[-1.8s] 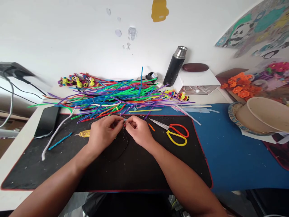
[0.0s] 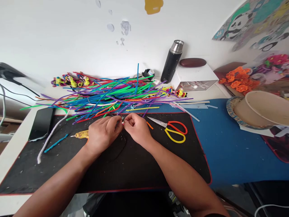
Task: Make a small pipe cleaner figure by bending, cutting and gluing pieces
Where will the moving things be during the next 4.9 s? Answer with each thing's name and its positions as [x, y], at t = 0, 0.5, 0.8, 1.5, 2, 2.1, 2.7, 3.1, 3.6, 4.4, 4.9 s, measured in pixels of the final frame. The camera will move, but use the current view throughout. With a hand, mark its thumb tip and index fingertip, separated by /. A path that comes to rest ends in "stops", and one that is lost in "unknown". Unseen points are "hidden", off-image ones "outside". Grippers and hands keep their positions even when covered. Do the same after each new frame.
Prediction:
short light blue pipe cleaner: [123, 119] [124, 113] [126, 114] [126, 116] [125, 116] [125, 117] [124, 118] stops
left hand: [120, 120]/[120, 120] [123, 113]/[123, 115] [125, 114]/[125, 117] [125, 115]/[124, 119] [125, 119]/[125, 120] [124, 119]/[124, 120] [122, 119]/[121, 120] [122, 116]/[121, 120] [122, 116]/[121, 120] [122, 117]/[121, 119] [122, 120]/[122, 120]
right hand: [125, 122]/[126, 123] [127, 115]/[127, 117] [127, 116]/[127, 116] [127, 118]/[126, 115] [127, 119]/[126, 120] [127, 119]/[126, 120] [141, 104]/[143, 108] [132, 110]/[133, 118] [124, 114]/[123, 119] [125, 117]/[125, 116] [124, 120]/[123, 119]

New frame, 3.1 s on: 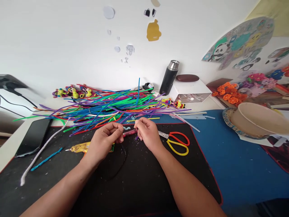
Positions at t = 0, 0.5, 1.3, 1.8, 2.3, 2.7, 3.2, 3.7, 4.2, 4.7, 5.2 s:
left hand: [125, 126]/[123, 131] [125, 126]/[123, 131] [125, 128]/[122, 130] [124, 131]/[123, 130] [124, 131]/[124, 132] [125, 131]/[125, 132] [126, 131]/[125, 133] [122, 132]/[122, 133] [122, 129]/[121, 130] [123, 129]/[123, 130] [120, 123]/[123, 125]
right hand: [134, 121]/[136, 128] [127, 124]/[125, 129] [127, 127]/[127, 127] [126, 131]/[125, 130] [128, 131]/[126, 131] [127, 131]/[125, 131] [127, 132]/[126, 133] [128, 133]/[128, 134] [131, 124]/[131, 132] [127, 124]/[128, 132] [129, 124]/[129, 130]

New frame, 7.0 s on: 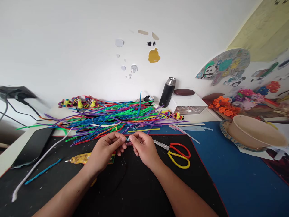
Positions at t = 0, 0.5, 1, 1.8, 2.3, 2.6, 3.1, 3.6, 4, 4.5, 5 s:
left hand: [126, 136]/[125, 142] [123, 133]/[126, 136] [127, 137]/[125, 142] [128, 138]/[125, 144] [128, 137]/[124, 143] [128, 137]/[125, 143] [123, 133]/[123, 137] [127, 136]/[124, 142] [125, 134]/[123, 141] stops

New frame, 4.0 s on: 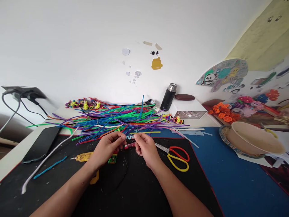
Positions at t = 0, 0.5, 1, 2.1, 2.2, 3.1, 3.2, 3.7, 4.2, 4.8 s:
short light blue pipe cleaner: [130, 137] [129, 137] [129, 137] [129, 137] [129, 137] [128, 140] [129, 140] [130, 143] [130, 144] [132, 135]
left hand: [128, 135]/[125, 142] [127, 135]/[125, 141] [127, 134]/[125, 141] [127, 135]/[125, 141] [127, 135]/[124, 141] [126, 137]/[125, 141] [127, 138]/[125, 143] [129, 143]/[128, 145] [129, 143]/[126, 148] [131, 138]/[131, 140]
right hand: [134, 134]/[134, 139] [133, 135]/[133, 141] [133, 135]/[133, 141] [133, 135]/[134, 140] [133, 134]/[134, 140] [132, 138]/[133, 141] [133, 138]/[133, 141] [135, 140]/[133, 144] [134, 141]/[133, 146] [135, 134]/[135, 138]

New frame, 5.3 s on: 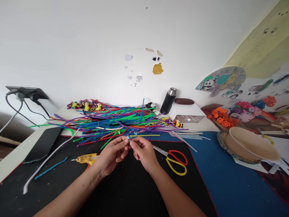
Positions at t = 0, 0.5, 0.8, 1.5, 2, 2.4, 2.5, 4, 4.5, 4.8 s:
short light blue pipe cleaner: [129, 139] [129, 146] [129, 146] [132, 142] [130, 143] stops
left hand: [130, 139]/[128, 143] [130, 144]/[125, 151] [131, 144]/[127, 150] [132, 144]/[131, 148] [130, 142]/[128, 148] [130, 142]/[127, 149] [130, 142]/[127, 149] [129, 146]/[129, 143] stops

